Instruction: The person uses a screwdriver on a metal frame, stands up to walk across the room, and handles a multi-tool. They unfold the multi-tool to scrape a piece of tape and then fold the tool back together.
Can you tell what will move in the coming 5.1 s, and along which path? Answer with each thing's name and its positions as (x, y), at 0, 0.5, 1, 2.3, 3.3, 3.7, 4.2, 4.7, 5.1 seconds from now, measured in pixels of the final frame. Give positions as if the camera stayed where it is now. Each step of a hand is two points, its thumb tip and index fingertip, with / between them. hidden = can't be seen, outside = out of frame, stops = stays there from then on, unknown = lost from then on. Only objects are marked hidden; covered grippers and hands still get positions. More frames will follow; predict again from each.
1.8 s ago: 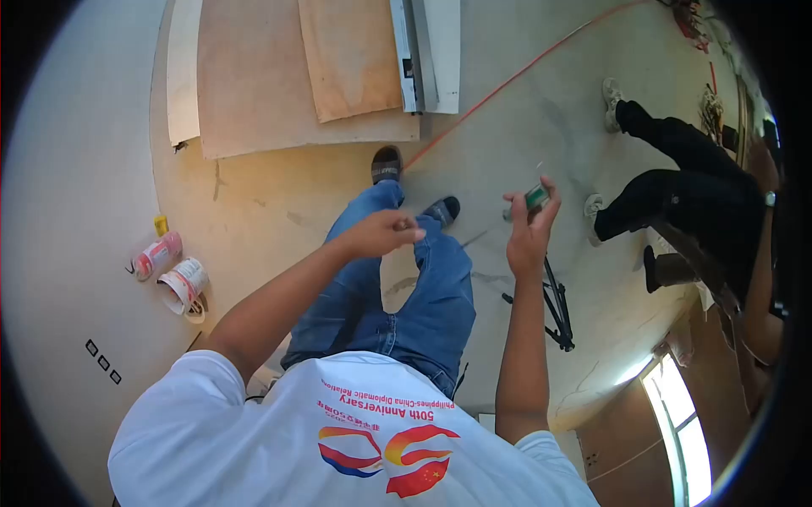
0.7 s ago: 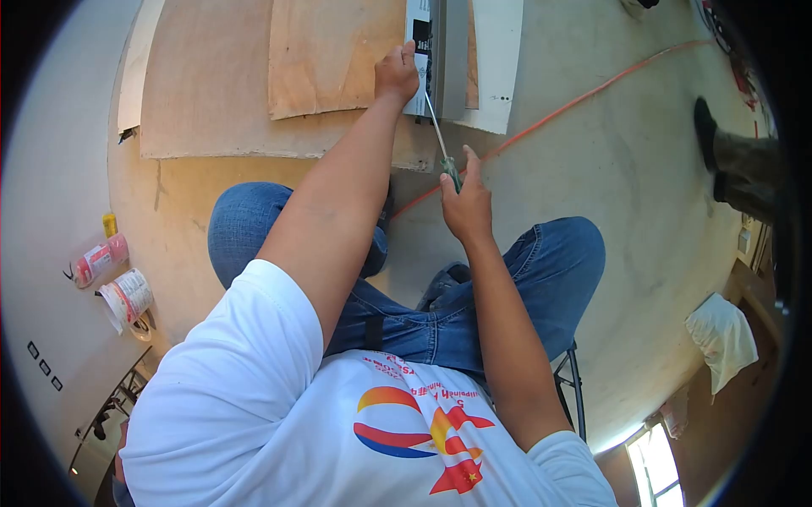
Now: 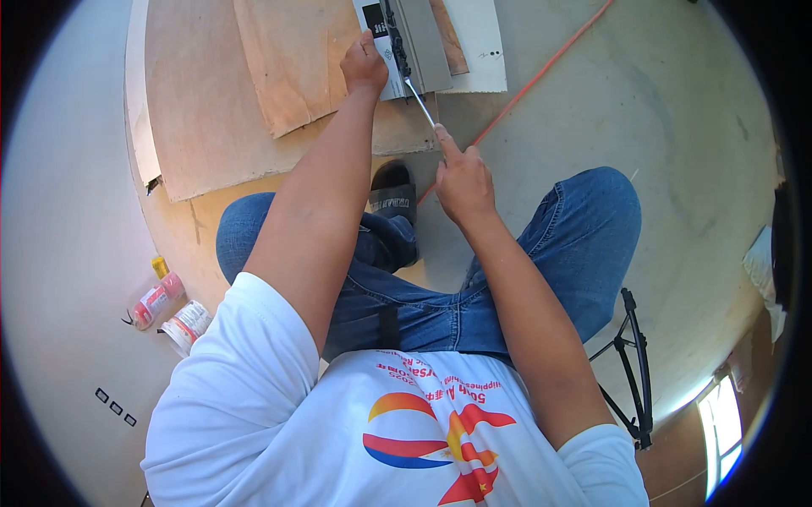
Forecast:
green-handled screwdriver: (429, 119) (417, 121) (424, 116) (440, 107) (439, 130) stops
long metal frame: (398, 43) (398, 51) (403, 43) (420, 48) outside outside outside stops
left hand: (367, 31)/(373, 41) (372, 32)/(373, 55) (375, 29)/(381, 50) (390, 29)/(394, 49) (389, 44)/(396, 60) (397, 45)/(401, 65) stops
right hand: (445, 165)/(443, 127) (426, 163)/(431, 130) (431, 158)/(438, 126) (451, 152)/(454, 116) (446, 170)/(449, 135) stops

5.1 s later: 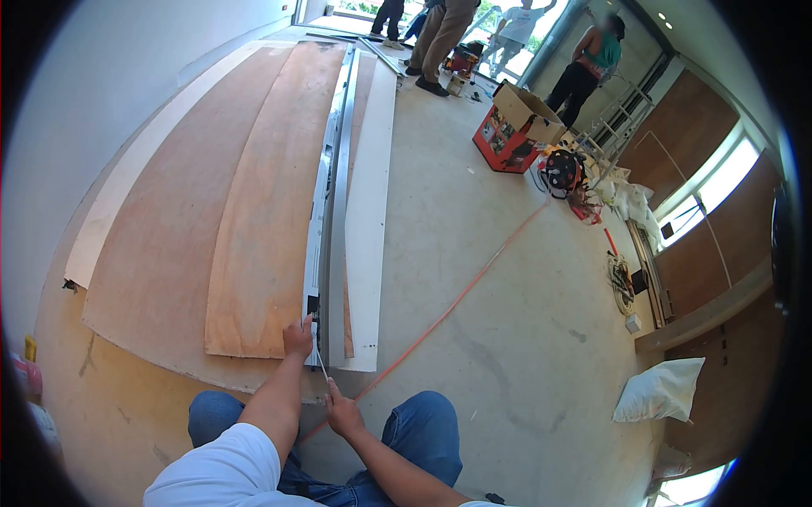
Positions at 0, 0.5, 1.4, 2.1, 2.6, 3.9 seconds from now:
long metal frame: (327, 184) (326, 185) (328, 187) (317, 318) (310, 326) (314, 328)

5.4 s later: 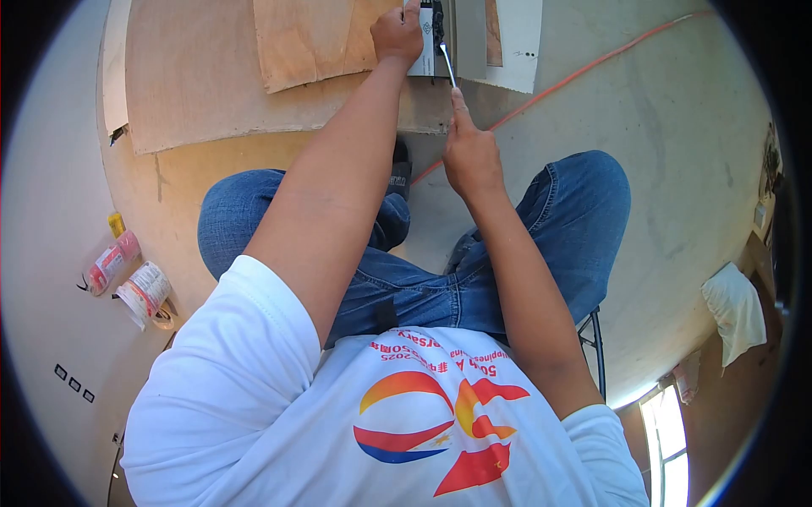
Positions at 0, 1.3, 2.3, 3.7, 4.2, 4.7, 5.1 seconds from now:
green-handled screwdriver: (452, 80) (446, 77) (440, 68) (449, 103) (444, 87) stops
long metal frame: (435, 35) (438, 41) (436, 44) (433, 39) (433, 47) stops
right hand: (453, 127)/(457, 97) (447, 127)/(454, 97) (438, 114)/(445, 83) (447, 129)/(457, 110) (445, 118)/(456, 100) (446, 123)/(458, 106) (444, 116)/(456, 100)

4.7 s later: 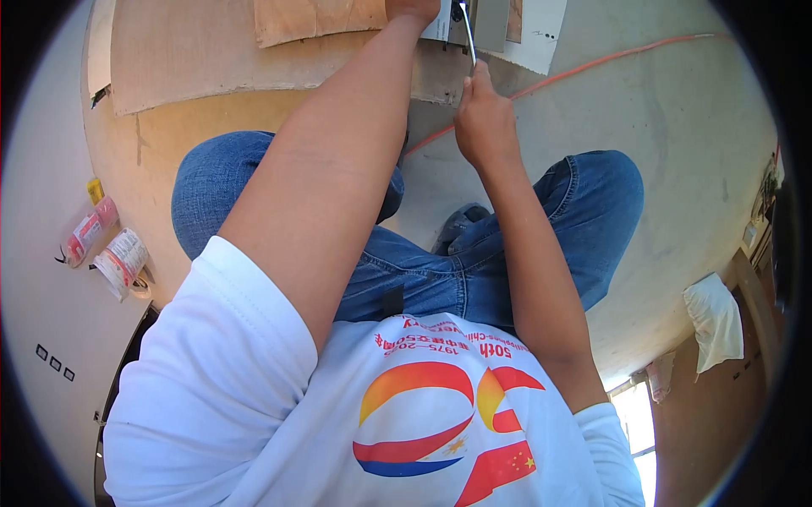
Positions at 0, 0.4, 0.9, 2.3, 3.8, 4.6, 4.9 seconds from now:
green-handled screwdriver: (473, 53) (471, 54) (476, 59) (472, 69) (474, 63) (475, 66) (490, 67)
long metal frame: (457, 23) (453, 19) (456, 26) (456, 15) (457, 9) stops
right hand: (467, 96)/(480, 81) (466, 89)/(479, 75) (472, 95)/(481, 83) (472, 95)/(480, 82) (475, 92)/(484, 77) (475, 95)/(484, 81) (486, 99)/(499, 74)

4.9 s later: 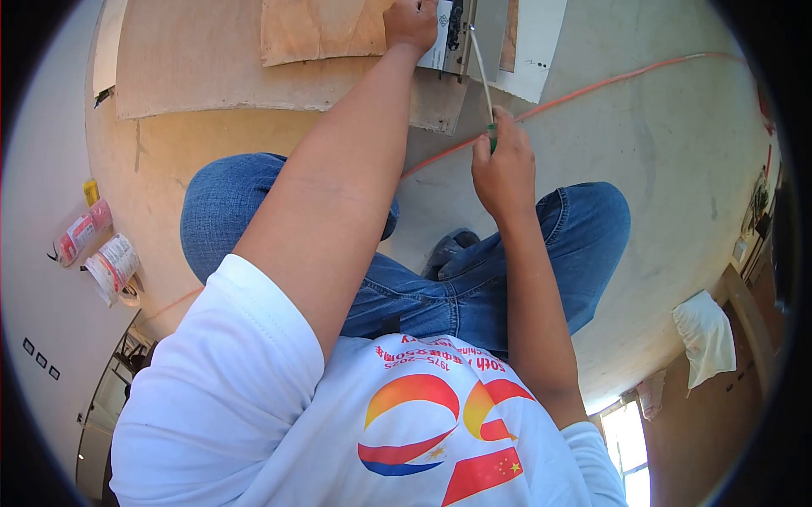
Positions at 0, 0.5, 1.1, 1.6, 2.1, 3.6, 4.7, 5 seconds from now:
green-handled screwdriver: (487, 99) (470, 100) (466, 86) (467, 69) (471, 83) (466, 67) (467, 77) (467, 61)
long metal frame: (453, 35) (455, 38) (455, 45) (453, 41) (457, 20) outside (449, 13) (450, 21)
right hand: (482, 131)/(495, 106) (472, 137)/(481, 104) (463, 133)/(473, 104) (462, 109)/(473, 85) (477, 89)/(466, 72) (465, 99)/(474, 78) (467, 105)/(472, 92) (462, 88)/(469, 76)

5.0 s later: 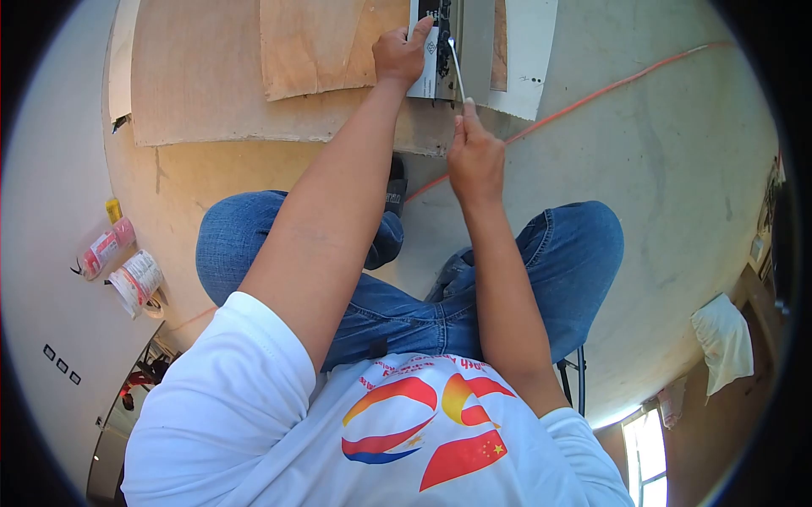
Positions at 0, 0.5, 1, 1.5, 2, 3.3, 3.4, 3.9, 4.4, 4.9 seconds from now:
green-handled screwdriver: (462, 90) (461, 68) hidden (663, 464) hidden hidden hidden hidden hidden hidden
left hand: (431, 20)/(416, 49) (427, 18)/(416, 46) (401, 51)/(370, 50) (125, 381)/(122, 375) unknown
right hand: (458, 120)/(466, 105) (457, 95)/(468, 82) unknown

